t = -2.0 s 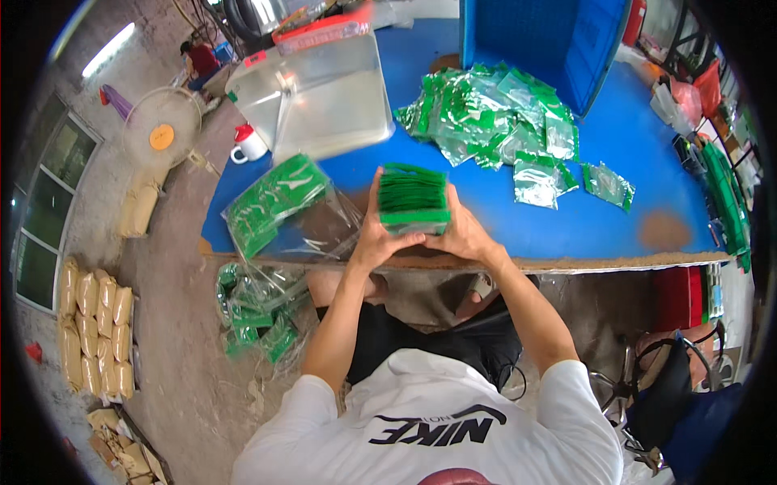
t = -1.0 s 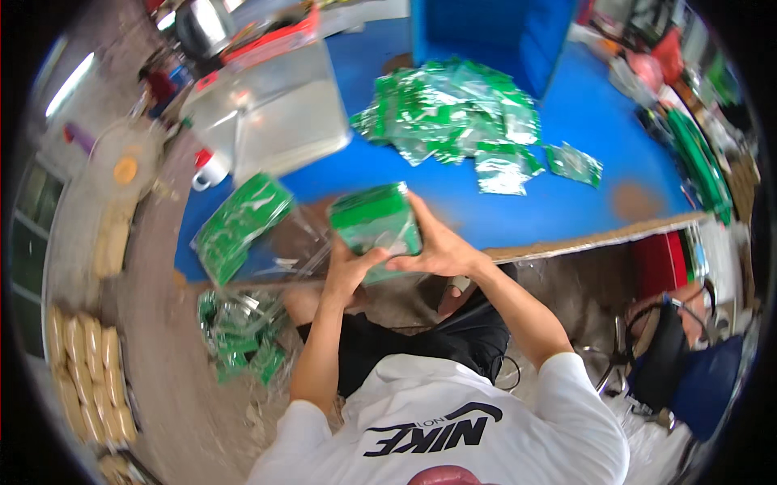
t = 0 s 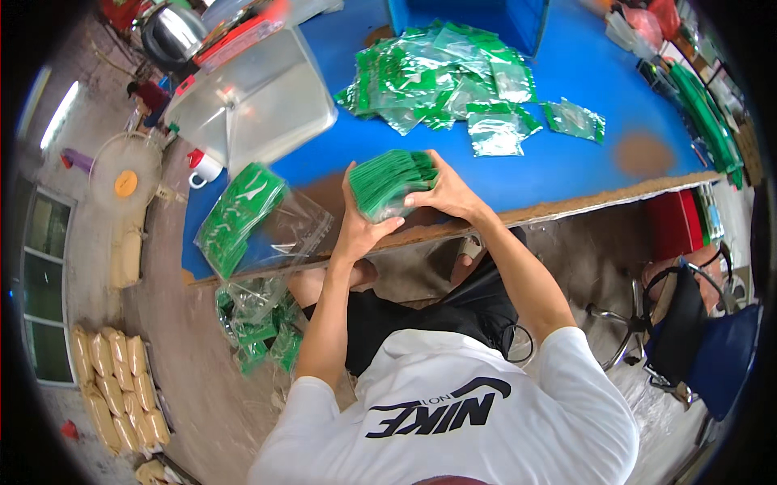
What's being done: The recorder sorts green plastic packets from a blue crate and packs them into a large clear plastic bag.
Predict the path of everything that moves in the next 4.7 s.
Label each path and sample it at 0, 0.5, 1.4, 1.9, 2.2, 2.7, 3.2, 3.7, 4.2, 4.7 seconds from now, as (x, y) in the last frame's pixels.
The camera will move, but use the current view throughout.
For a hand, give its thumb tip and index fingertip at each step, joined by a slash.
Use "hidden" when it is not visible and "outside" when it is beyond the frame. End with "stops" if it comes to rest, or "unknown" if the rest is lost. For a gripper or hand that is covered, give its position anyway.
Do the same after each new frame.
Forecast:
thick stack of green packets: (391, 184) (379, 192) (402, 176) (396, 229) (390, 254) (393, 256) (360, 254) (305, 256) (280, 233) hidden
large clear plastic bag of packets: (255, 222) (255, 222) (255, 222) (255, 222) (255, 222) (255, 222) (252, 221) (261, 216) (284, 211) (311, 200)
left hand: (399, 219)/(352, 163) (406, 220)/(361, 165) (403, 208)/(367, 169) (369, 230)/(345, 196) (336, 246)/(338, 222) (340, 232)/(320, 213) (266, 236)/(263, 238) (263, 211)/(260, 217) (257, 190)/(255, 194) (293, 175)/(292, 179)
right hand: (402, 204)/(411, 163) (396, 226)/(365, 150) (398, 191)/(416, 119) (392, 244)/(390, 197) (384, 267)/(373, 229) (388, 239)/(390, 220) (353, 234)/(353, 231) (293, 224)/(289, 231) (251, 198)/(258, 206) (353, 174)/(312, 182)

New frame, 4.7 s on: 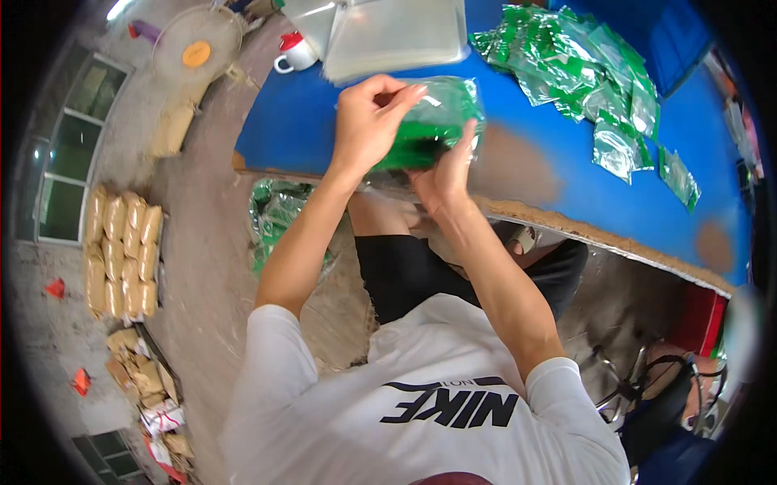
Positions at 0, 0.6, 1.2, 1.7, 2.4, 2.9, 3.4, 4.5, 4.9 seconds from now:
large clear plastic bag of packets: (419, 127) (437, 135) (438, 139) (447, 156) (448, 152) (433, 143) (415, 142) (368, 129) (368, 129)
green and clear packet: hidden hidden hidden hidden hidden hidden hidden (529, 184) (539, 221)
left hand: (419, 93)/(413, 97) (402, 65)/(403, 72) (392, 102)/(389, 106) (432, 120)/(420, 92) (405, 158)/(400, 113) (441, 146)/(442, 103) (410, 150)/(423, 105) (453, 216)/(454, 205) (439, 214)/(440, 205)
right hand: (476, 120)/(424, 109) (495, 110)/(480, 107) (455, 102)/(426, 116) (474, 106)/(485, 122) (480, 176)/(474, 183) (396, 251)/(392, 222) (616, 151)/(631, 131) (509, 234)/(526, 195) (556, 232)/(552, 222)

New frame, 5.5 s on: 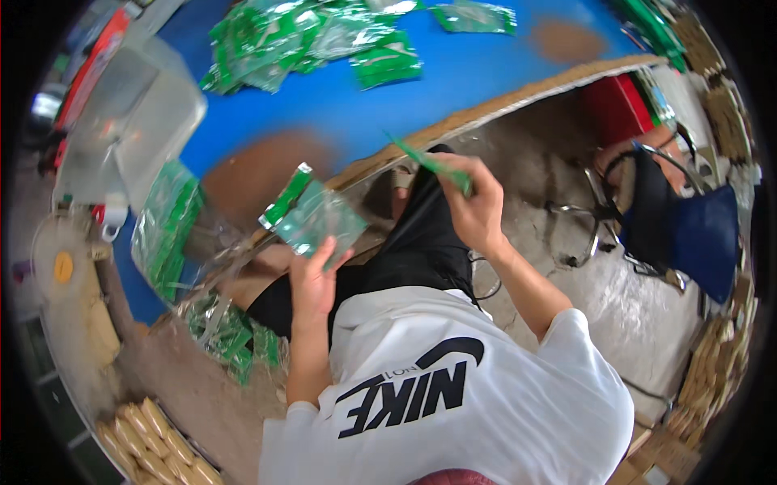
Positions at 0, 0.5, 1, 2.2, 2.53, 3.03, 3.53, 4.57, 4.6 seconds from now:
small bunch of green packets: (313, 216) (290, 224) (291, 225) (299, 222) (307, 223) (299, 225) (295, 228) (313, 246) (313, 247)
green and clear packet: (431, 166) (352, 228) (363, 225) (373, 229) (381, 232) (377, 231) (380, 237) hidden hidden
green and clear packet: (386, 61) (386, 61) (386, 61) (386, 61) (386, 61) (386, 61) (386, 61) (343, 148) (345, 146)
left hand: (329, 239)/(325, 220) (343, 241)/(329, 217) (340, 241)/(314, 216) (354, 245)/(329, 220) (360, 246)/(335, 219) (350, 248)/(319, 218) (337, 245)/(312, 224) (327, 255)/(314, 237) (330, 256)/(317, 238)
right hand: (442, 176)/(438, 162) (369, 209)/(382, 173) (371, 209)/(374, 213) (371, 194)/(366, 196) (370, 201)/(371, 204) (367, 207)/(378, 209) (389, 221)/(382, 218) (379, 179)/(365, 153) (382, 176)/(367, 160)

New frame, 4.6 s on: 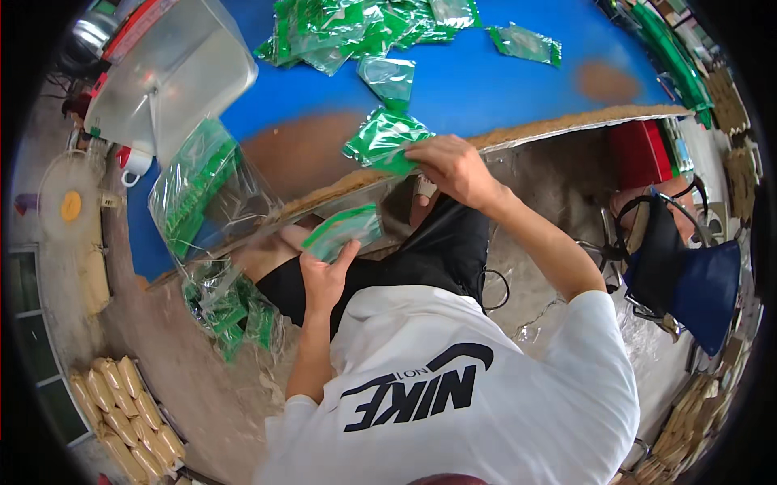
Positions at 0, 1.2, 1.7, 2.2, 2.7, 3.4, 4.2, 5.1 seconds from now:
small bunch of green packets: (340, 230) (327, 192) (309, 207) (294, 202) (317, 206) (323, 166) (325, 153) (357, 188)
green and clear packet: (388, 141) (420, 135) hidden hidden hidden hidden hidden hidden
green and clear packet: (387, 79) (387, 79) (387, 79) (387, 79) (381, 80) (389, 113) hidden hidden
left hand: (356, 242)/(345, 223) (364, 213)/(349, 193) (313, 230)/(315, 213) (309, 219)/(303, 200) (330, 229)/(315, 209) (335, 188)/(340, 173) (355, 189)/(346, 173) (358, 207)/(353, 186)
right hand: (419, 175)/(409, 157) (448, 156)/(432, 165) (494, 142)/(480, 144) (421, 161)/(418, 160) (366, 107)/(381, 74) (397, 133)/(400, 113) (351, 186)/(354, 158) (519, 63)/(518, 56)

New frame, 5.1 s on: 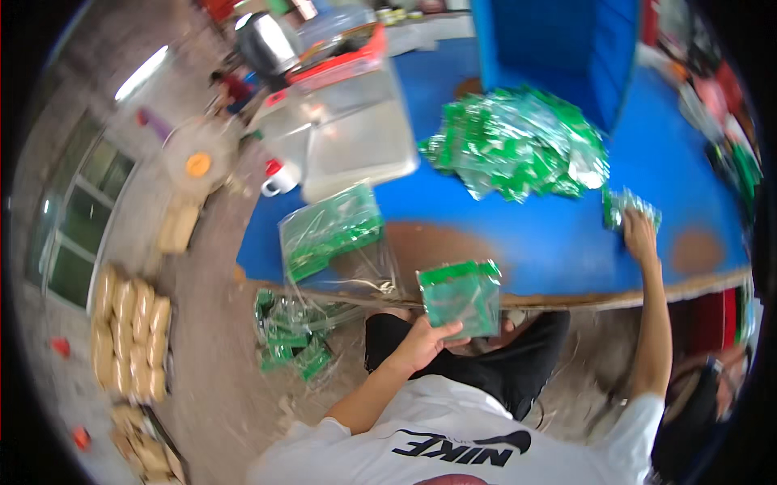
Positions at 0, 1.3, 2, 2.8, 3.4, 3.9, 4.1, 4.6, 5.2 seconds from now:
small bunch of green packets: (460, 299) (437, 302) (449, 333) (437, 336) (429, 315) (458, 310) (474, 304) (444, 311) (425, 246)
green and clear packet: (631, 211) (464, 290) hidden hidden hidden hidden hidden hidden hidden
heap of green packets: (516, 143) (516, 143) (499, 161) (500, 162) (494, 172) (508, 186) stops
green and clear packet: hidden hidden hidden (597, 225) (597, 225) (606, 236) (556, 232) hidden hidden
green and clear packet: hidden hidden hidden hidden hidden (551, 256) (548, 261) (542, 273) hidden
left hand: (456, 316)/(458, 296) (434, 323)/(434, 302) (430, 356)/(452, 330) (414, 357)/(442, 338) (419, 344)/(434, 317) (450, 337)/(459, 314) (464, 315)/(472, 306) (443, 332)/(441, 309) (433, 283)/(423, 246)
right hand: (626, 216)/(626, 208) (472, 275)/(475, 288) (496, 141)/(520, 117) (467, 177)/(516, 156) (464, 166)/(497, 144) (590, 251)/(594, 243) (556, 276)/(556, 259) (543, 314)/(545, 279) (451, 286)/(472, 246)

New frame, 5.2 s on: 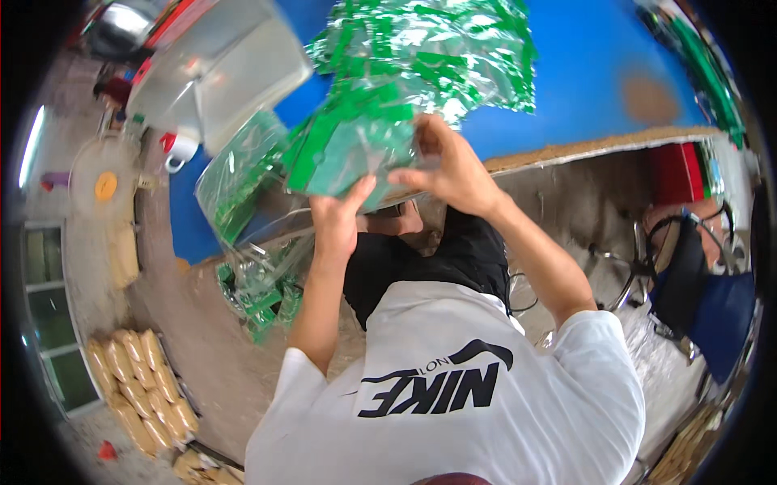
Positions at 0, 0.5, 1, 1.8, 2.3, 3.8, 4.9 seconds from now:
large clear plastic bag of packets: (246, 179) (246, 179) (227, 200) (217, 203) stops
small bunch of green packets: (352, 143) (354, 136) (363, 143) (336, 196) (356, 211) (354, 206) (363, 210)
green and clear packet: hidden hidden hidden hidden (362, 86) (362, 86) (399, 143)
left hand: (375, 180)/(351, 145) (207, 157)/(182, 146) (240, 189)/(207, 174) (357, 221)/(338, 200) (370, 230)/(366, 211) (364, 234)/(362, 213) (371, 238)/(369, 211)
right hand: (396, 178)/(406, 127) (367, 155)/(371, 116) (376, 164)/(375, 135) (366, 219)/(352, 178) (381, 190)/(385, 185) (398, 199)/(395, 177) (407, 210)/(403, 193)

